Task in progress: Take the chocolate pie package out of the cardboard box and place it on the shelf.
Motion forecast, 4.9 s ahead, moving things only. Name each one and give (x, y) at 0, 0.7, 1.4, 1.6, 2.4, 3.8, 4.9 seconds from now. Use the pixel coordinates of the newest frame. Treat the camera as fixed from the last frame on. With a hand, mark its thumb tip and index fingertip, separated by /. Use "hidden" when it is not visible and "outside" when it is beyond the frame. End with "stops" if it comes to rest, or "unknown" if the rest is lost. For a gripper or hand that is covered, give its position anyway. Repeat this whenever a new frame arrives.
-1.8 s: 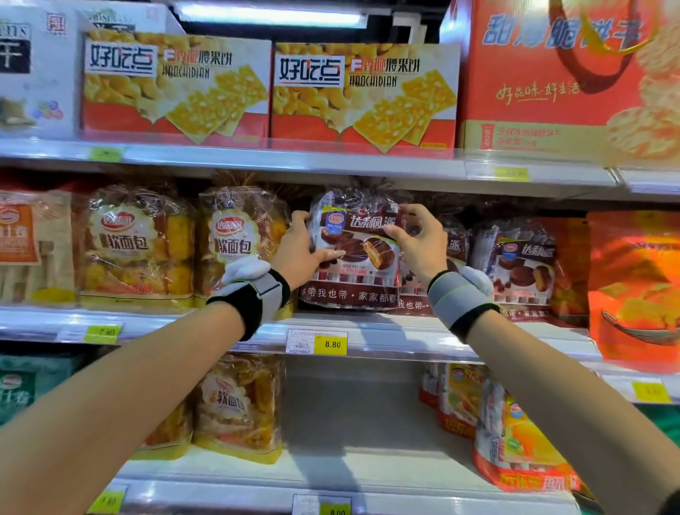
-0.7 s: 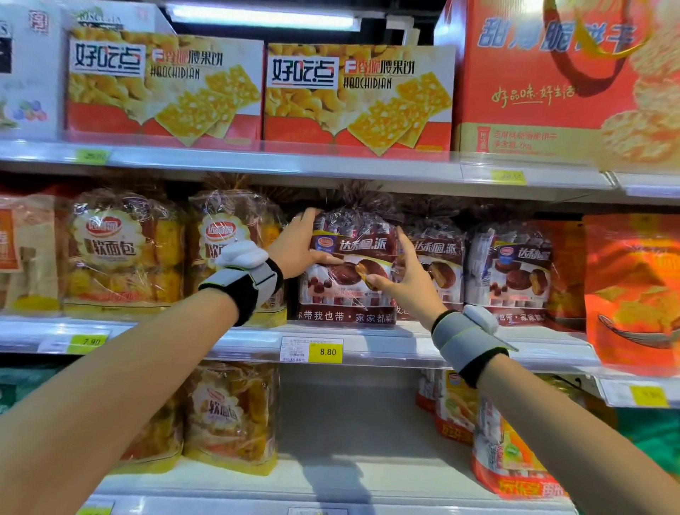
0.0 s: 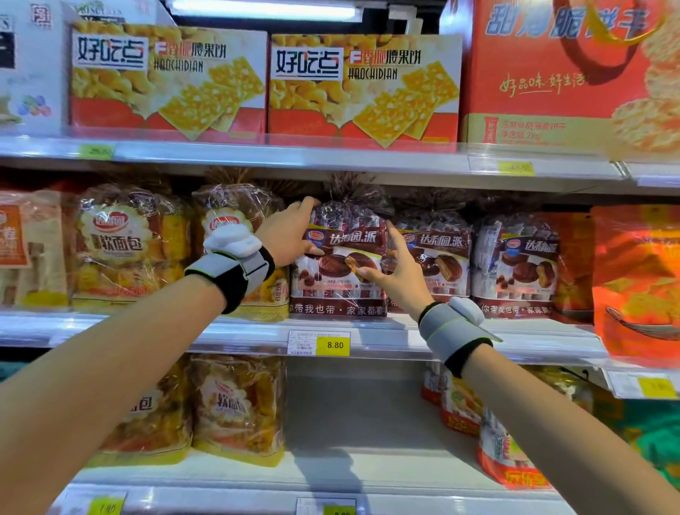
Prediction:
left hand: (323, 251)/(316, 201) (297, 268)/(290, 229) (273, 375)/(260, 332) (262, 420)/(247, 371) outside outside outside
right hand: (359, 268)/(390, 220) (374, 281)/(381, 241) (352, 375)/(367, 334) (350, 416)/(364, 371) outside outside outside

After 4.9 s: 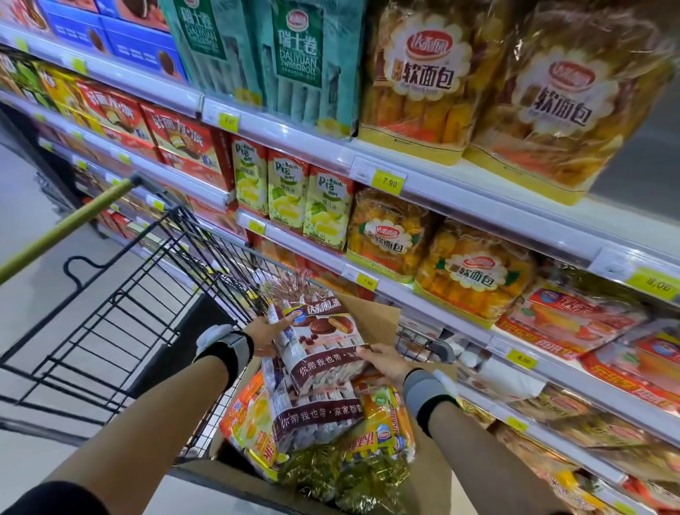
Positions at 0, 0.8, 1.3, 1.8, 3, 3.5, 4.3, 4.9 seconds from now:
brown and white chocolate pie package: (319, 342) (334, 350) (363, 363) (419, 366) hidden hidden hidden hidden
left hand: (295, 317)/(280, 341) (306, 322)/(288, 341) (329, 323)/(318, 326) (360, 309)/(329, 285) outside unknown
right hand: (355, 350)/(358, 356) (369, 363)/(376, 365) (395, 370)/(408, 360) (447, 370)/(459, 357) outside outside unknown

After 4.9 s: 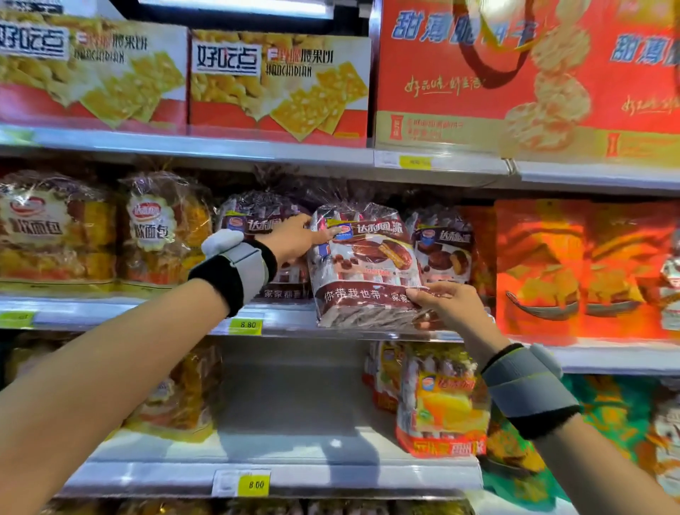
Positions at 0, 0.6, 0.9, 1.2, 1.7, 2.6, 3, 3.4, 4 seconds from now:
brown and white chocolate pie package: (364, 264) (373, 245) (372, 244) (371, 243) (365, 246) (365, 253) (358, 254) (354, 253) (359, 248)
left hand: (338, 229)/(324, 229) (361, 227)/(339, 211) (373, 232)/(333, 205) (368, 238)/(331, 193) (359, 245)/(327, 193) (360, 246)/(358, 192) (349, 244)/(351, 193) (343, 244)/(342, 197) (319, 250)/(311, 214)
right hand: (407, 292)/(414, 295) (416, 269)/(425, 268) (407, 268)/(420, 266) (400, 282)/(415, 270) (392, 285)/(409, 271) (380, 282)/(414, 238) (373, 281)/(406, 238) (368, 282)/(400, 239) (380, 284)/(398, 241)

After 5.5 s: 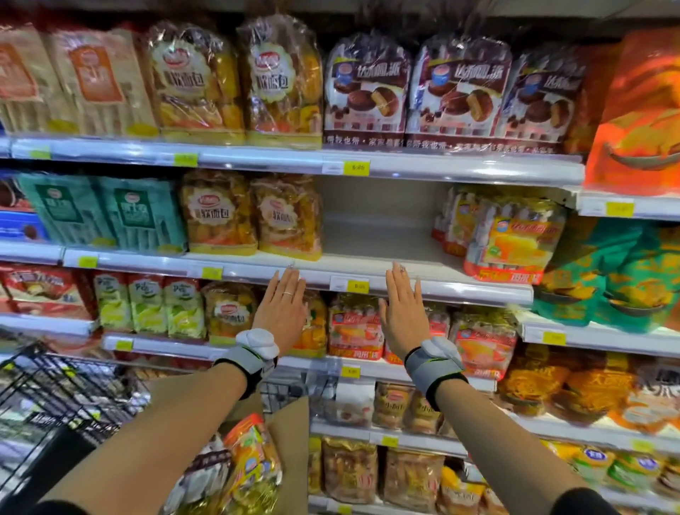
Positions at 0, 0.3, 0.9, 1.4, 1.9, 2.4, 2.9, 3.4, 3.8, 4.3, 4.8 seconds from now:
brown and white chocolate pie package: (202, 473) (202, 473) (202, 473) (202, 473) (193, 476) (190, 481) (189, 475) (191, 462) (197, 447) (219, 408) (249, 366)
left hand: (309, 304)/(301, 274) (259, 337)/(254, 308) (175, 404)/(170, 377) (144, 445)/(129, 431) (144, 448)/(134, 474) (155, 447)/(143, 466) (153, 455)/(155, 469) (147, 440)/(144, 448) (158, 430)/(156, 429) (178, 399)/(177, 390) (210, 356)/(211, 342)
right hand: (384, 298)/(391, 271) (343, 330)/(350, 306) (268, 393)/(268, 366) (233, 431)/(244, 417) (219, 445)/(229, 452) (201, 452)/(226, 447) (203, 454)/(223, 447) (205, 454)/(223, 446) (207, 452)/(229, 438) (226, 418)/(244, 407) (262, 382)/(279, 366)

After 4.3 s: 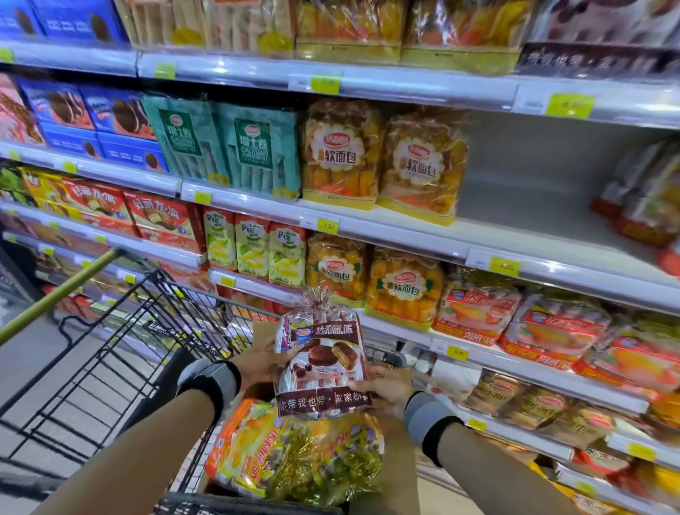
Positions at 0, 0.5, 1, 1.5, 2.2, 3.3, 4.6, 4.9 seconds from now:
brown and white chocolate pie package: (322, 364) (360, 333) (422, 292) (511, 247) outside outside outside outside
left hand: (297, 358)/(292, 345) (338, 325)/(334, 307) (413, 289)/(394, 265) (499, 240)/(481, 215) outside outside outside outside
right hand: (344, 388)/(356, 374) (389, 361)/(401, 344) (454, 326)/(472, 302) (554, 294)/(568, 268) outside outside outside outside

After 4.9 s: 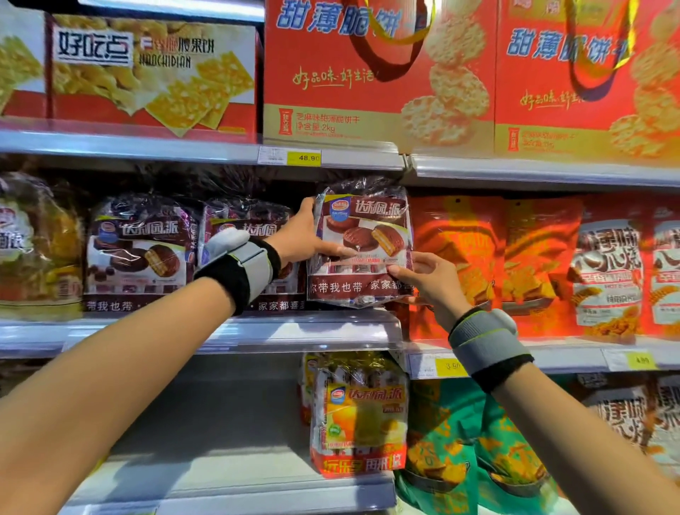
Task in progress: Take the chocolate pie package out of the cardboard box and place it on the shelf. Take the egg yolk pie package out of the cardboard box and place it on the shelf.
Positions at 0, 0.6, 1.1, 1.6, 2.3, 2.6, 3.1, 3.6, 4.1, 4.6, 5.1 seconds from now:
left hand: (352, 254)/(325, 208) (351, 268)/(320, 206) (346, 262)/(345, 197) (347, 263)/(337, 196) (297, 312)/(283, 268) (250, 383)/(240, 337) outside/(148, 466) outside outside outside outside
right hand: (391, 268)/(406, 256) (381, 284)/(403, 266) (375, 285)/(398, 266) (381, 294)/(396, 264) (366, 327)/(377, 292) (329, 386)/(345, 344) (250, 511)/(268, 453) outside outside outside outside

